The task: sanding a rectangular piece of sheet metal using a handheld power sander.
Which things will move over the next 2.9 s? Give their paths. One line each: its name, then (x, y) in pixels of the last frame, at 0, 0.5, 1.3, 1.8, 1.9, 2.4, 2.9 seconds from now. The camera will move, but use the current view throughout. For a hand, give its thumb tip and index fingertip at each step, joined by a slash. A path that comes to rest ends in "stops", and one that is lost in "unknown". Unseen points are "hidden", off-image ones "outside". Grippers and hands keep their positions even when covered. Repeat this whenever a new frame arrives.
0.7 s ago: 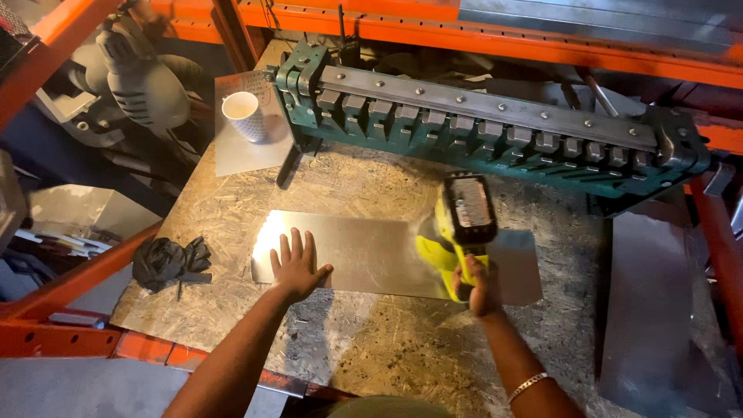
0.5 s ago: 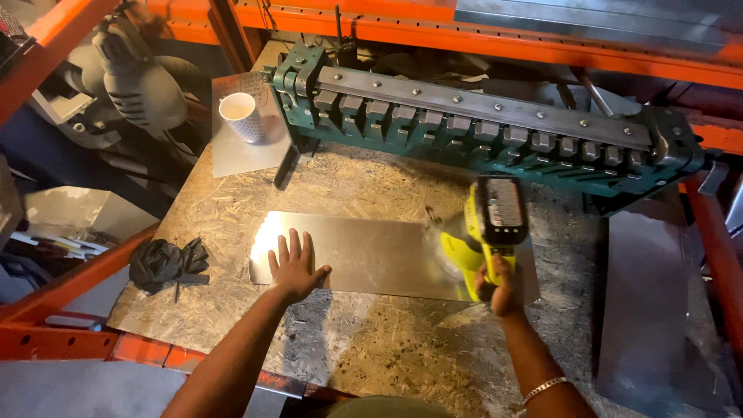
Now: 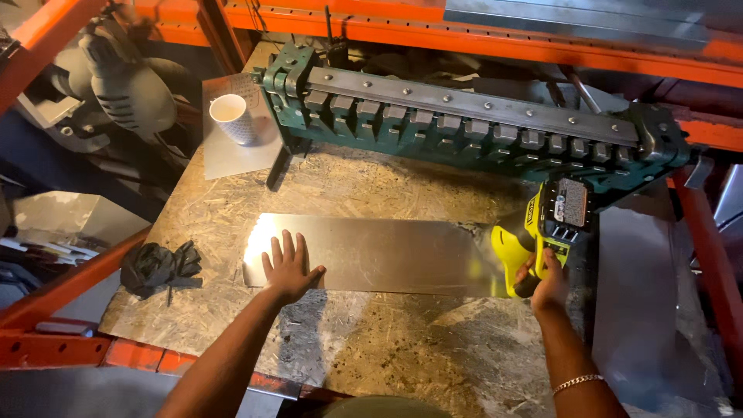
yellow-green cordless power sander: (540, 242) (511, 238) (411, 237) (401, 253) (415, 253) (494, 253) (532, 242)
right hand: (549, 249)/(529, 263) (521, 247)/(503, 260) (417, 248)/(421, 259) (417, 278)/(418, 283) (429, 279)/(431, 279) (505, 268)/(491, 280) (537, 253)/(518, 268)

